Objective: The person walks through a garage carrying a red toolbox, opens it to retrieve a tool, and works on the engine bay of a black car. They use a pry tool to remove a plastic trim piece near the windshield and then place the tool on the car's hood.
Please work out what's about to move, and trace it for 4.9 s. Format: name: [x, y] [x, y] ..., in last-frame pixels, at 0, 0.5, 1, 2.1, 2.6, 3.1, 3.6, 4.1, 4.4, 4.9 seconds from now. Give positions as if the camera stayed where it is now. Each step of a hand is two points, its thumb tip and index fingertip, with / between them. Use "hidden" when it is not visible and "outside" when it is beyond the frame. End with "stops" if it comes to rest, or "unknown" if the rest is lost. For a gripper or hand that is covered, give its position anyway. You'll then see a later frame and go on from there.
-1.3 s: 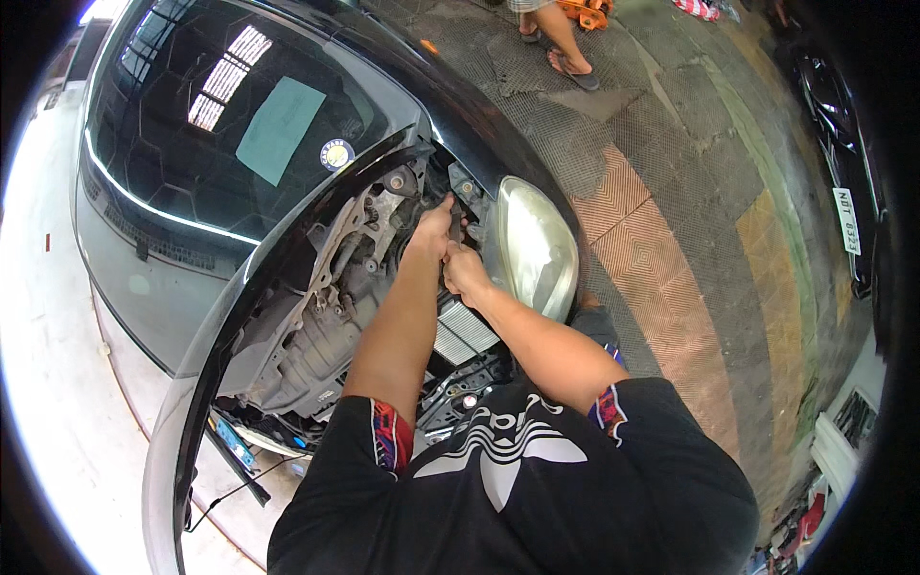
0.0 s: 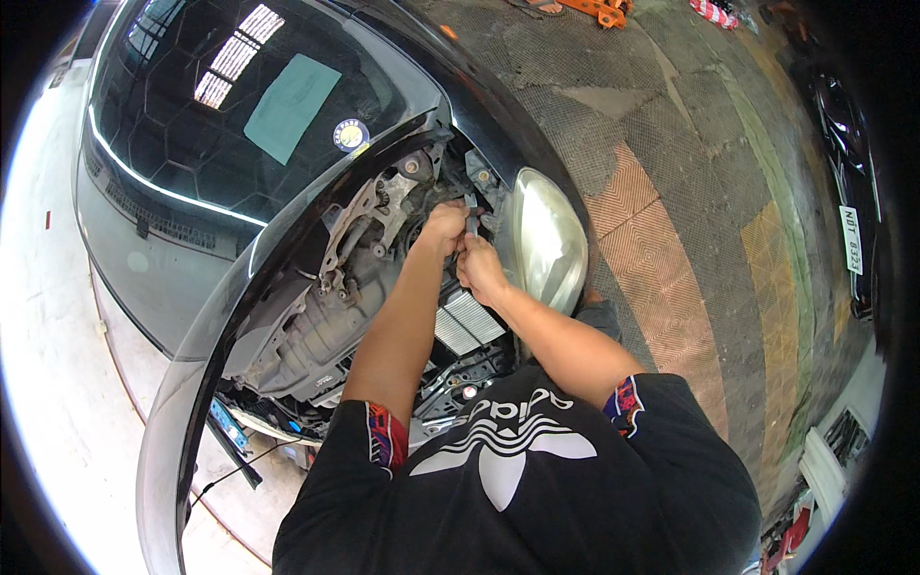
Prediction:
left hand: [466, 206]/[476, 205] [470, 214]/[474, 209] [465, 211]/[471, 205] [464, 205]/[466, 199] [463, 206]/[471, 203] [466, 205]/[472, 202] [460, 203]/[470, 200] [453, 215]/[459, 185] [441, 210]/[460, 184] [442, 207]/[461, 183]
right hand: [469, 236]/[461, 248] [468, 237]/[462, 252] [465, 231]/[461, 244] [459, 239]/[455, 243] [457, 233]/[451, 246] [459, 239]/[456, 252] [458, 229]/[450, 241] stops

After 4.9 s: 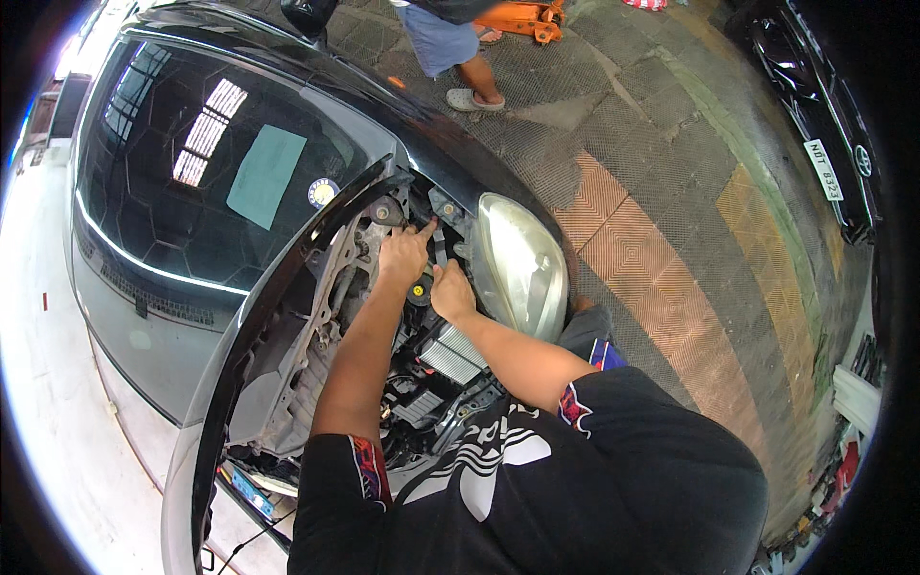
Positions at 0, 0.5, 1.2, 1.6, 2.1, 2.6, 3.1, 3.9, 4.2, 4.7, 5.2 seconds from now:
flat metal pry tool: [440, 254] [438, 251] [439, 257] [440, 249] [437, 250] [436, 245] [438, 243] [446, 264] [504, 321] [637, 317] [652, 304]
left hand: [419, 245]/[432, 220] [432, 238]/[431, 218] [429, 240]/[430, 221] [441, 242]/[431, 220] [424, 240]/[430, 222] [425, 237]/[431, 220] [426, 245]/[432, 222] [442, 231]/[428, 223] [440, 224]/[431, 225] [425, 227]/[420, 230] [428, 219]/[435, 219]
right hand: [437, 265]/[447, 271] [439, 258]/[428, 267] [435, 263]/[435, 277] [438, 265]/[445, 261] [434, 261]/[440, 262] [434, 254]/[441, 250] [435, 255]/[442, 257] [437, 271]/[448, 261] [507, 327]/[500, 320] [634, 317]/[628, 310] [650, 305]/[646, 303]

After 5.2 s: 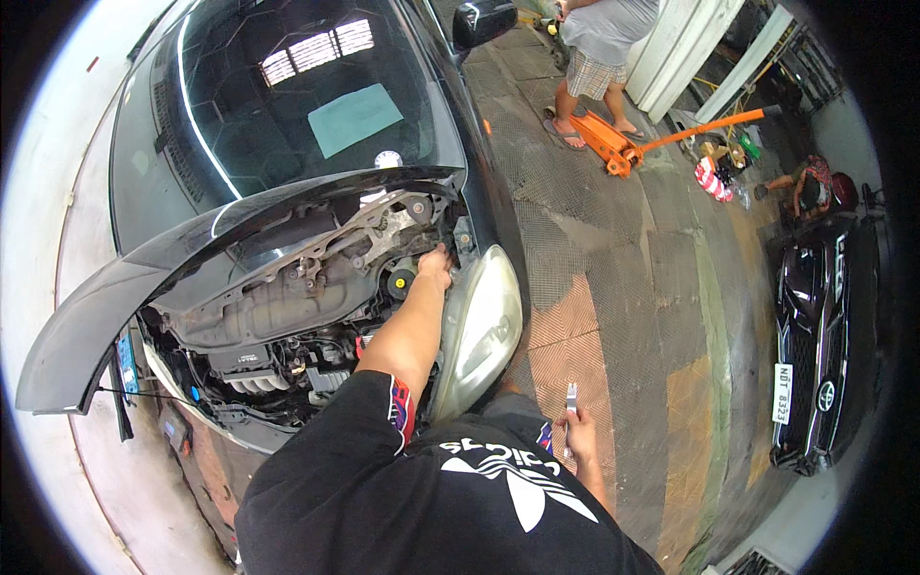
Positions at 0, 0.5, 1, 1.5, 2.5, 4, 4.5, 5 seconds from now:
flat metal pry tool: [571, 410] [567, 378] [561, 386] [569, 352] [571, 253] [702, 222] [602, 177] [538, 117]
left hand: [440, 240]/[444, 244] [444, 246]/[447, 250] [435, 246]/[444, 250] [438, 250]/[419, 256] [432, 261]/[429, 268] [445, 262]/[426, 268] [473, 146]/[423, 153] [463, 136]/[430, 153]
right hand: [568, 409]/[566, 407] [564, 379]/[561, 378] [558, 387]/[556, 385] [566, 351]/[563, 354] [569, 255]/[565, 255] [695, 223]/[706, 234] [598, 180]/[616, 187] [538, 120]/[552, 120]

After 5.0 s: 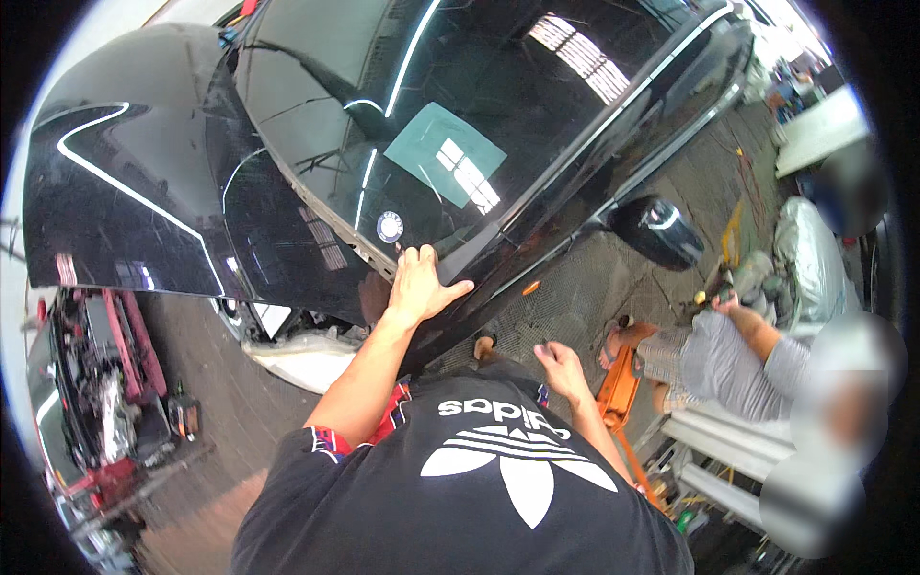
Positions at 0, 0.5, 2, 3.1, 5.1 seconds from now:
flat metal pry tool: [545, 348] [525, 198] [509, 212] [496, 216] [523, 237]
dark gray plastic trim piece: [460, 259] [460, 259] [486, 251] [478, 246] [482, 242]
left hand: [465, 286]/[431, 259] [492, 275]/[469, 235] [485, 276]/[460, 250] [481, 270]/[457, 248] [470, 249]/[460, 248]
right hand: [537, 350]/[550, 363] [547, 201]/[543, 193] [514, 215]/[512, 208] [503, 219]/[501, 208] [543, 244]/[525, 224]

